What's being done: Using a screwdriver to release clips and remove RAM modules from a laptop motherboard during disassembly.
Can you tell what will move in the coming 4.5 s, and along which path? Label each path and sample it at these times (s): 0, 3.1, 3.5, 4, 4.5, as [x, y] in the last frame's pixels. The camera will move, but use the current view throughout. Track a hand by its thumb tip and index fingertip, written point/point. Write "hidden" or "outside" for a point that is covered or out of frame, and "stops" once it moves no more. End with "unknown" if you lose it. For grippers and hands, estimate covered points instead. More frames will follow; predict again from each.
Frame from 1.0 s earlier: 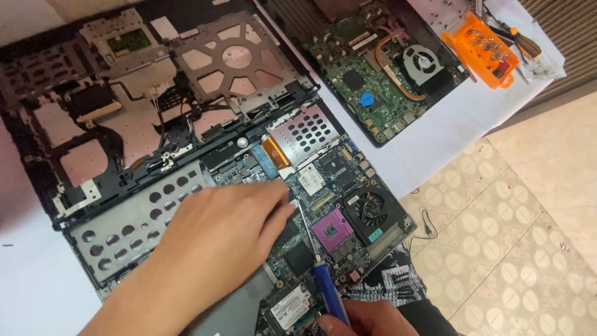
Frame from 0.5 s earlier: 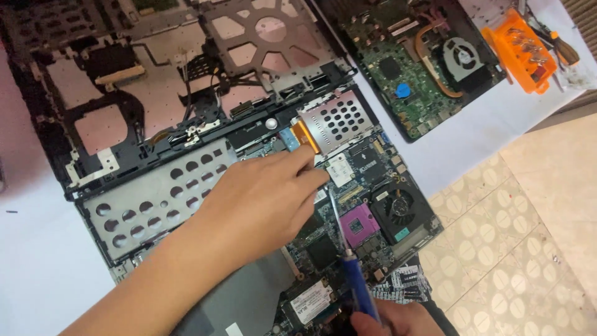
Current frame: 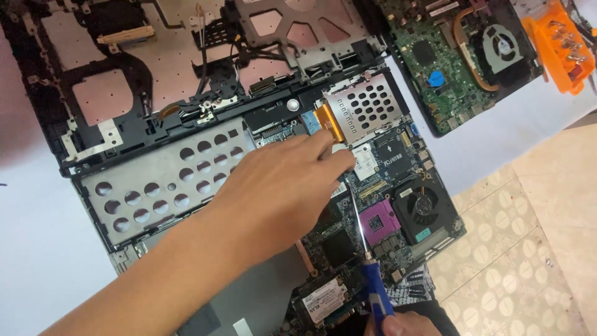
blue-handled screwdriver: [370, 264] [359, 263] [358, 264] [357, 261] [360, 260]
left hand: [306, 179]/[333, 174] [322, 177]/[343, 168] [315, 179]/[335, 180] [313, 178]/[329, 189] [329, 183]/[347, 167]
right hand: [379, 317]/[366, 325] [380, 305]/[371, 311] [381, 317]/[365, 322] [367, 313]/[354, 329] [364, 304]/[357, 334]

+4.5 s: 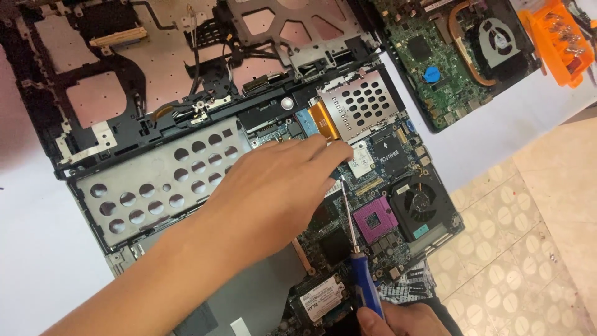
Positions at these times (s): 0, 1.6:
left hand: [322, 180]/[340, 164] [326, 181]/[316, 193]

